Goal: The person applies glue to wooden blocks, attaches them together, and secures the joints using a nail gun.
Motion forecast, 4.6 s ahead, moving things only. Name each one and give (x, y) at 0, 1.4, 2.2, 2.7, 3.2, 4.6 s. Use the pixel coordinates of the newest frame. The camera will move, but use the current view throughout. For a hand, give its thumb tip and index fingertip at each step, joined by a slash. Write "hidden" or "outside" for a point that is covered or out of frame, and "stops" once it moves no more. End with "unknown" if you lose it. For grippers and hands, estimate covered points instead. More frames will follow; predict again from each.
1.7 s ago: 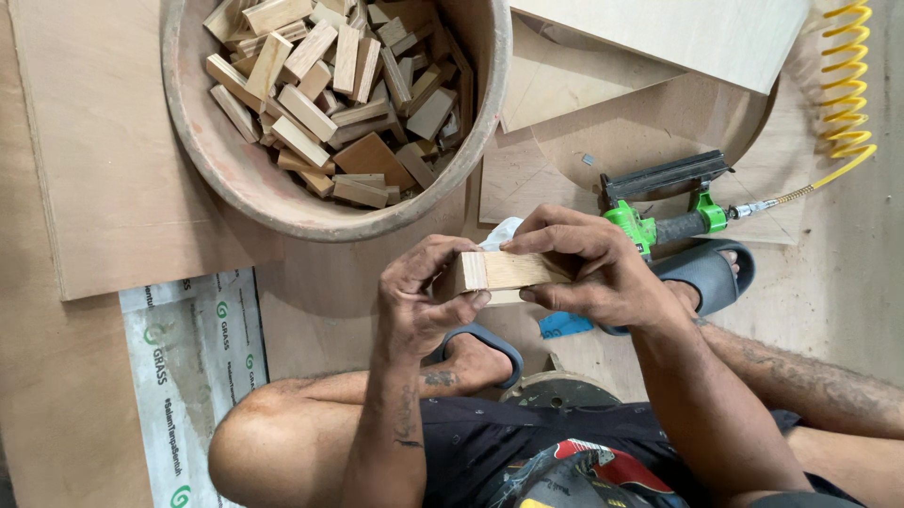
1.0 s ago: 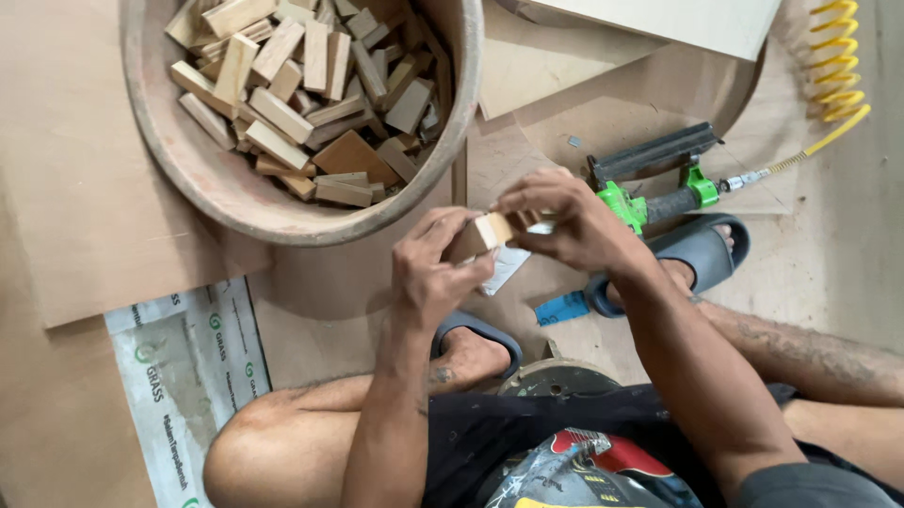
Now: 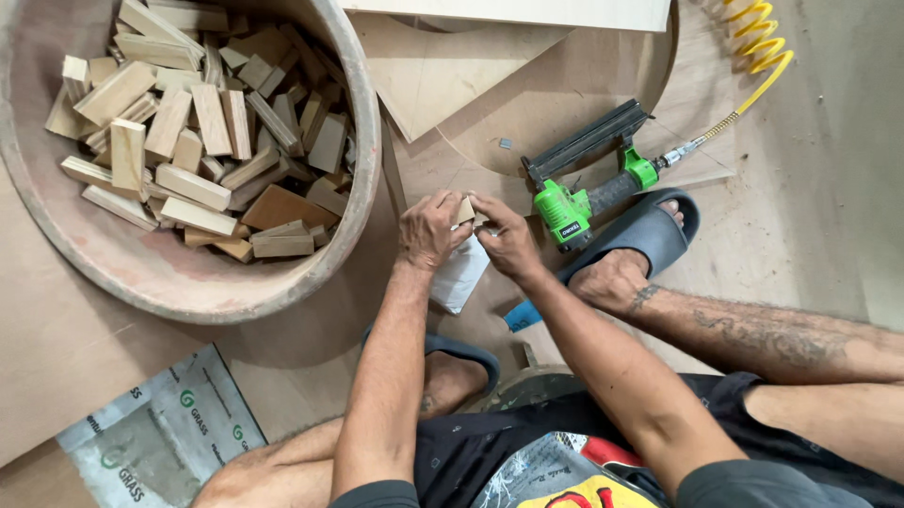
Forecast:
wooden block frame assembly: (466, 210) (508, 169) (486, 193) (488, 194) (487, 193) (282, 358)
green pneumatic nail gun: (589, 179) (585, 150) (475, 204) (482, 201) (490, 208) (561, 213)
white plastic glue bag: (459, 275) (459, 275) (459, 275) (459, 275) (459, 275) (476, 247)
left hand: (476, 221)/(461, 200) (518, 189)/(509, 170) (486, 204)/(480, 191) (484, 206)/(478, 195) (489, 208)/(477, 195) (215, 375)/(228, 355)
right hand: (478, 230)/(468, 199) (633, 153)/(651, 145) (549, 205)/(557, 181) (556, 201)/(567, 180) (562, 202)/(555, 184) (434, 293)/(428, 266)

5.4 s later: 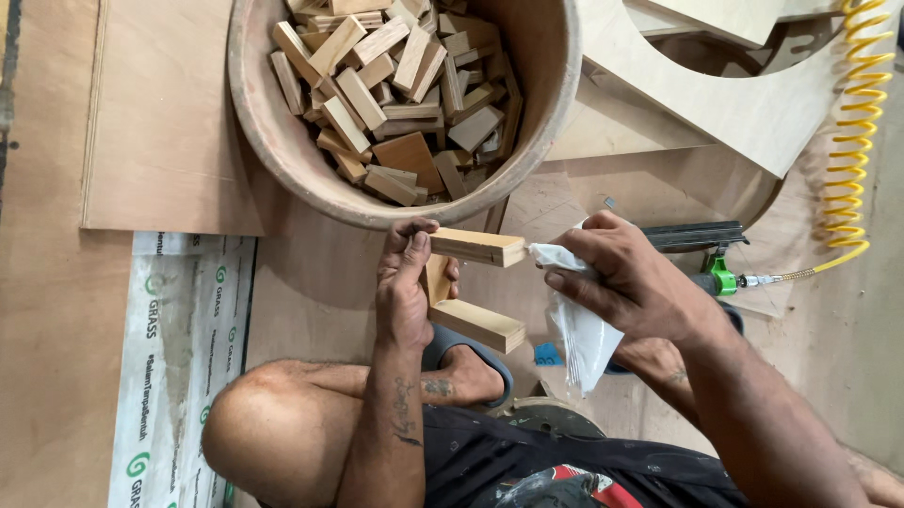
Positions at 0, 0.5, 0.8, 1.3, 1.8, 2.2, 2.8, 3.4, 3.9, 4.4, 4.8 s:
wooden block frame assembly: (459, 282) (463, 288) (462, 291) (456, 281) (449, 279) (446, 272) (323, 258) (320, 235) (341, 230) (463, 230) (573, 245)
white plastic glue bag: (582, 317) (582, 327) (581, 327) (588, 369) (585, 371) (576, 370) (524, 301) stops
pale wooden block: hidden hidden hidden hidden hidden hidden hidden hidden hidden (613, 109) (724, 169)
left hand: (422, 232)/(432, 224) (431, 237)/(442, 228) (431, 238)/(440, 230) (416, 231)/(429, 224) (409, 231)/(422, 222) (402, 228)/(412, 218) (294, 266)/(281, 248) (292, 257)/(293, 238) (322, 256)/(315, 238) (447, 269)/(437, 228) (550, 259)/(547, 236)
right hand: (552, 280)/(551, 275) (544, 290)/(546, 294) (546, 288)/(543, 293) (535, 346)/(539, 335) (525, 343)/(548, 339) (518, 336)/(533, 331) (492, 275)/(487, 241) (382, 150)/(375, 122) (409, 173)/(401, 154) (644, 120)/(613, 128) (754, 179)/(695, 203)

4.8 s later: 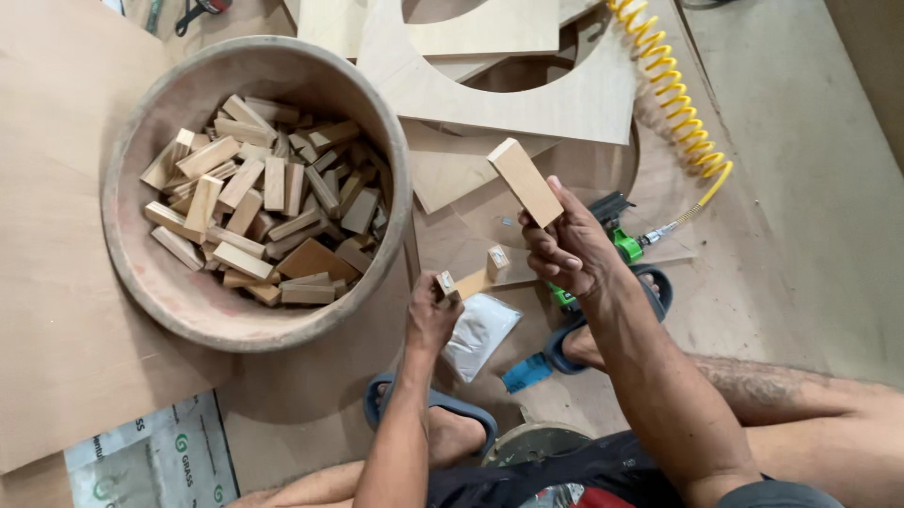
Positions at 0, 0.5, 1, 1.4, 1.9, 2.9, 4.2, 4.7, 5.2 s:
wooden block frame assembly: (472, 279) (467, 272) (448, 274) hidden hidden hidden (483, 283) stops
pale wooden block: (525, 182) (523, 227) (507, 249) (479, 276) (498, 288) (480, 284) (480, 271) stops
left hand: (456, 301)/(445, 282) (450, 281)/(448, 267) (420, 281)/(419, 260) (464, 295)/(437, 273) (482, 319)/(461, 309) (449, 303)/(441, 281) (487, 285)/(481, 258) stops
right hand: (554, 179)/(517, 218) (544, 240)/(548, 213) (544, 236)/(541, 219) (525, 276)/(514, 246) (532, 296)/(547, 271) (523, 266)/(512, 251) (506, 289)/(504, 262) (489, 282)/(486, 262) (490, 281)/(486, 261)

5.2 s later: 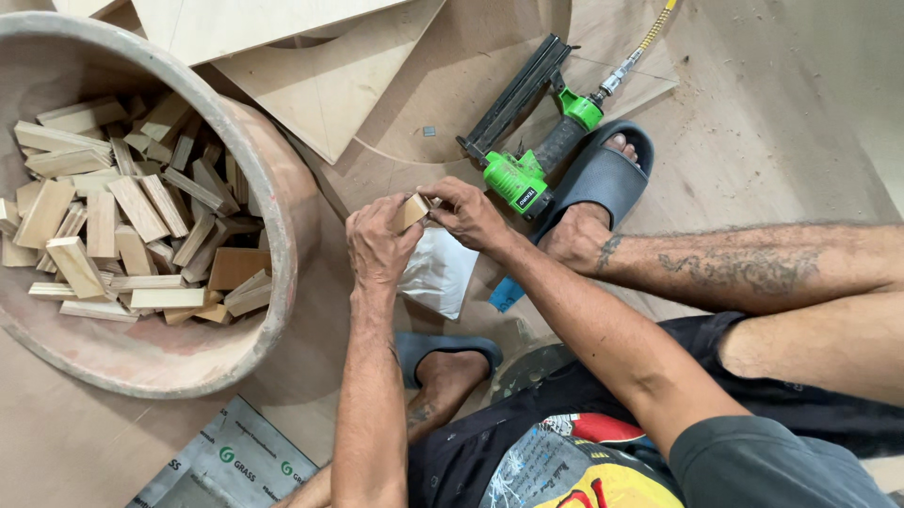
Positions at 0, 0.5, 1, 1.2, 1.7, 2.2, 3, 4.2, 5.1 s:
wooden block frame assembly: (422, 216) (422, 217) (426, 218) (424, 216) (423, 221) (425, 210) (430, 190) (398, 218) (348, 319)
green pneumatic nail gun: (534, 137) (534, 137) (534, 137) (534, 137) (533, 147) (454, 191) (419, 188) (518, 124) (484, 151)
pale wooden block: (410, 212) (411, 210) (412, 211) (412, 209) (417, 214) (419, 203) hidden hidden (346, 299)
left hand: (421, 222)/(408, 197) (418, 222)/(409, 197) (421, 219)/(409, 197) (422, 218)/(409, 196) (431, 214)/(415, 195) (431, 214)/(416, 202) (431, 205)/(427, 192) (377, 205)/(365, 195) (347, 337)/(297, 291)
right hand: (430, 211)/(415, 190) (432, 222)/(419, 201) (427, 229)/(417, 194) (439, 229)/(423, 202) (555, 173)/(524, 127) (506, 195)/(515, 178) (468, 192)/(475, 175) (541, 150)/(502, 118) (377, 326)/(329, 290)

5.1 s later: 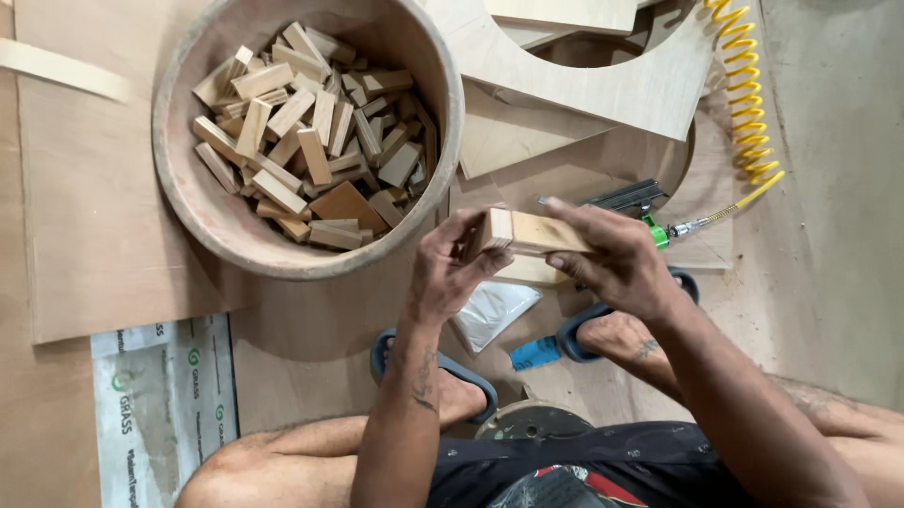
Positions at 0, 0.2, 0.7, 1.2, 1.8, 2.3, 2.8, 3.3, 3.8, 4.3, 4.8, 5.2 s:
wooden block frame assembly: (525, 247) (520, 255) (517, 259) (514, 259) (516, 248) (511, 244) (502, 243) (502, 243) (511, 243) stops
green pneumatic nail gun: (636, 214) (636, 214) (636, 214) (636, 214) (636, 214) (636, 214) (636, 214) (610, 237) (543, 217) (529, 219) (533, 221) (542, 234)
pale wooden block: (537, 231) (529, 238) (529, 246) (525, 247) (526, 240) (505, 241) (502, 240) (502, 242) (510, 242) hidden hidden hidden
left hand: (509, 262)/(494, 212) (510, 259)/(496, 217) (510, 263)/(499, 227) (508, 269)/(496, 233) (509, 263)/(500, 230) (512, 252)/(511, 227) stops
right hand: (548, 261)/(541, 215) (549, 263)/(531, 225) (543, 269)/(521, 235) (542, 268)/(523, 237) (535, 263)/(529, 221) (513, 251)/(508, 231) (567, 255)/(558, 224) (616, 273)/(601, 239) (599, 240)/(599, 230) (588, 235)/(585, 225) (590, 240)/(595, 228) (597, 238)/(580, 228)

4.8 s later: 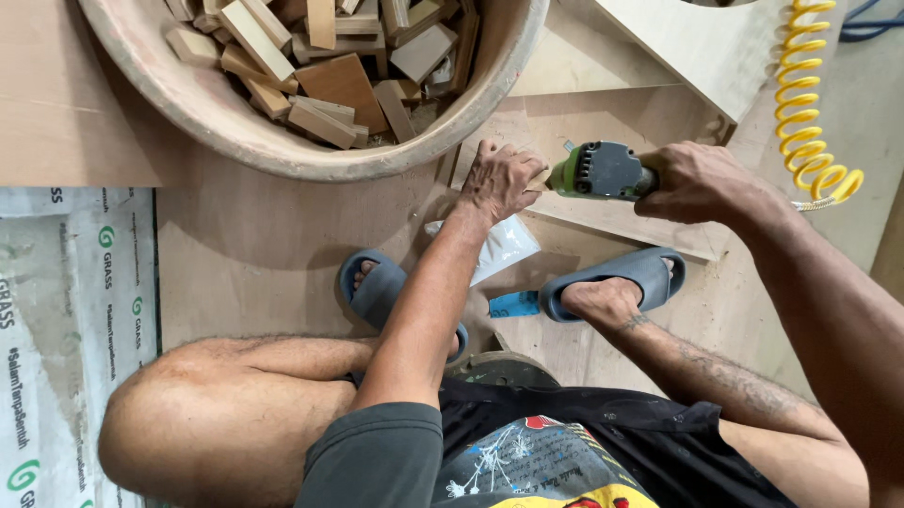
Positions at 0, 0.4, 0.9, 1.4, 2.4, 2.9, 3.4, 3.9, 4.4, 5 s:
wooden block frame assembly: (537, 181) (536, 179) (526, 180) (555, 194) outside outside hidden hidden hidden hidden
green pneumatic nail gun: (603, 171) (601, 188) (638, 210) stops
white plastic glue bag: (501, 247) (501, 247) (501, 247) (501, 247) (501, 247) (501, 247) (501, 247) (501, 236) (502, 247) (637, 352)
tan wooden block: (322, 23) (322, 23) (322, 23) (322, 23) (322, 23) (322, 23) (322, 23) (360, 26) (450, 162) (555, 221)
left hand: (542, 192)/(539, 173) (538, 193)/(540, 170) (522, 184)/(546, 178) (536, 176)/(544, 161) outside outside (331, 29)/outside (357, 5)/outside (446, 140)/(462, 134) (559, 253)/(569, 196)
right hand: (649, 208)/(655, 196) (654, 208)/(635, 190) (628, 242)/(633, 200) (620, 193)/(603, 165) (581, 141)/(574, 106) (584, 154)/(581, 125) (518, 253)/(513, 225) (442, 266)/(456, 231) (496, 225)/(503, 224) (582, 280)/(593, 289)

